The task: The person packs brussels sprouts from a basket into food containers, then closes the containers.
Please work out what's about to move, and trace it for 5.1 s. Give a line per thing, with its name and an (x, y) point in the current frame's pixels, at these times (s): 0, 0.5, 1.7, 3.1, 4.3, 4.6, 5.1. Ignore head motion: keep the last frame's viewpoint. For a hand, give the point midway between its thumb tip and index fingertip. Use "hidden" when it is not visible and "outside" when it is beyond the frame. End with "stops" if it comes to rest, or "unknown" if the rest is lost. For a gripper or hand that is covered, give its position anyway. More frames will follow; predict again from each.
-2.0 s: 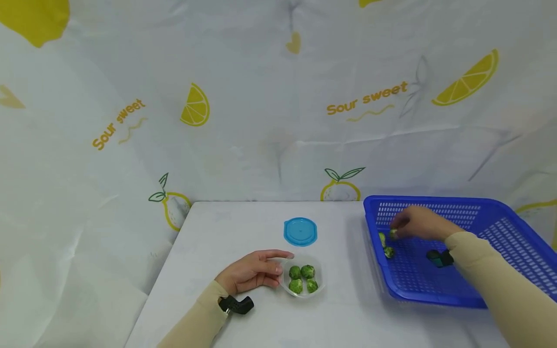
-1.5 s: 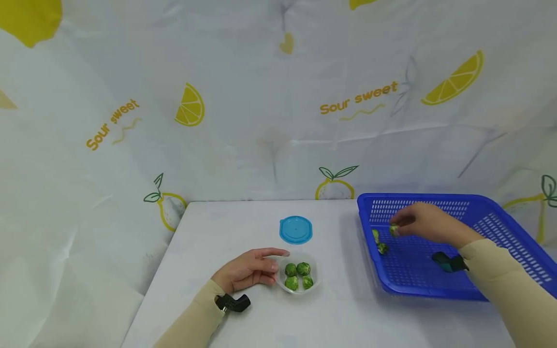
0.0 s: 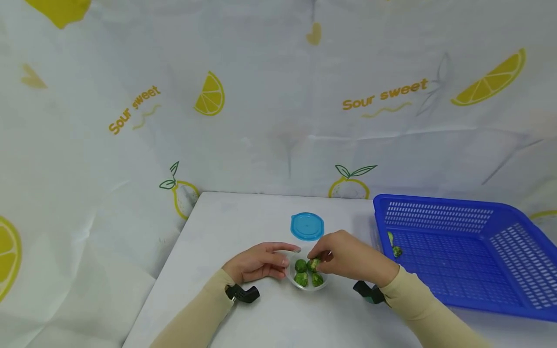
small pale green brussels sprout: (313, 265) (312, 273) (310, 282) stops
dark green brussels sprout: (397, 251) (397, 251) hidden (396, 251) (397, 251) (402, 250) (406, 243)
right hand: (319, 267) (315, 277) (347, 264) (408, 250) (406, 251) (412, 250) (415, 243)

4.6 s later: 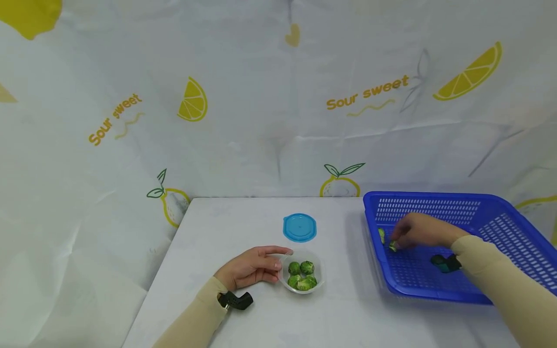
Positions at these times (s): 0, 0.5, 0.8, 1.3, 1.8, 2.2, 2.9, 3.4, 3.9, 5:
dark green brussels sprout: (393, 246) (397, 239) (396, 237) (388, 223) (344, 226) (319, 243) (308, 262) (309, 266) (310, 271) (310, 272)
right hand: (403, 246) (406, 239) (405, 237) (394, 224) (351, 227) (325, 247) (314, 264) (315, 267) (314, 265) (391, 226)

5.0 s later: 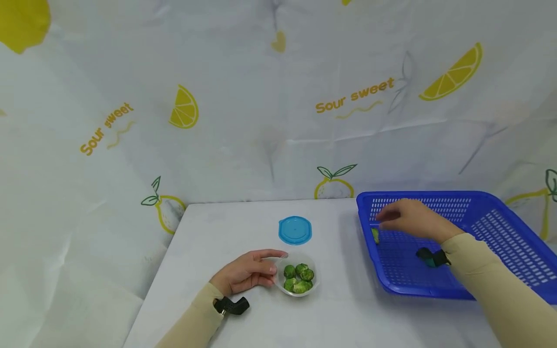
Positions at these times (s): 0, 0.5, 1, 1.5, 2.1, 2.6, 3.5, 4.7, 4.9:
light green brussels sprout: (375, 235) (375, 235) (374, 234) (374, 234) (380, 230) (370, 223) (290, 257) (282, 272) (282, 272)
left hand: (287, 264) (286, 264) (286, 263) (287, 263) (287, 263) (287, 262) (284, 261) (281, 258) (275, 242)
right hand: (385, 226) (382, 232) (381, 233) (382, 234) (387, 230) (374, 222) (294, 258) (303, 227) (314, 224)

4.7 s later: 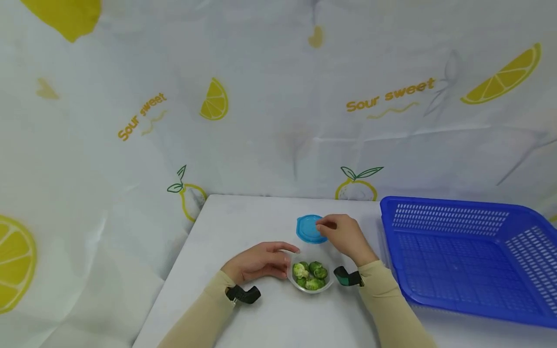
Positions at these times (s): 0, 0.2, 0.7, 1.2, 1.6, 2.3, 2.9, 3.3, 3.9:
round blue container lid: (312, 228) (314, 228) (313, 228) (309, 230) (307, 227) (311, 234) (308, 253) (310, 262) (310, 269)
left hand: (300, 256) (294, 239) (304, 220) (300, 225) (296, 225) (297, 233) (295, 252) (298, 257) (299, 263)
right hand: (323, 227) (334, 225) (336, 227) (331, 226) (332, 221) (340, 237) (335, 252) (334, 258) (335, 262)

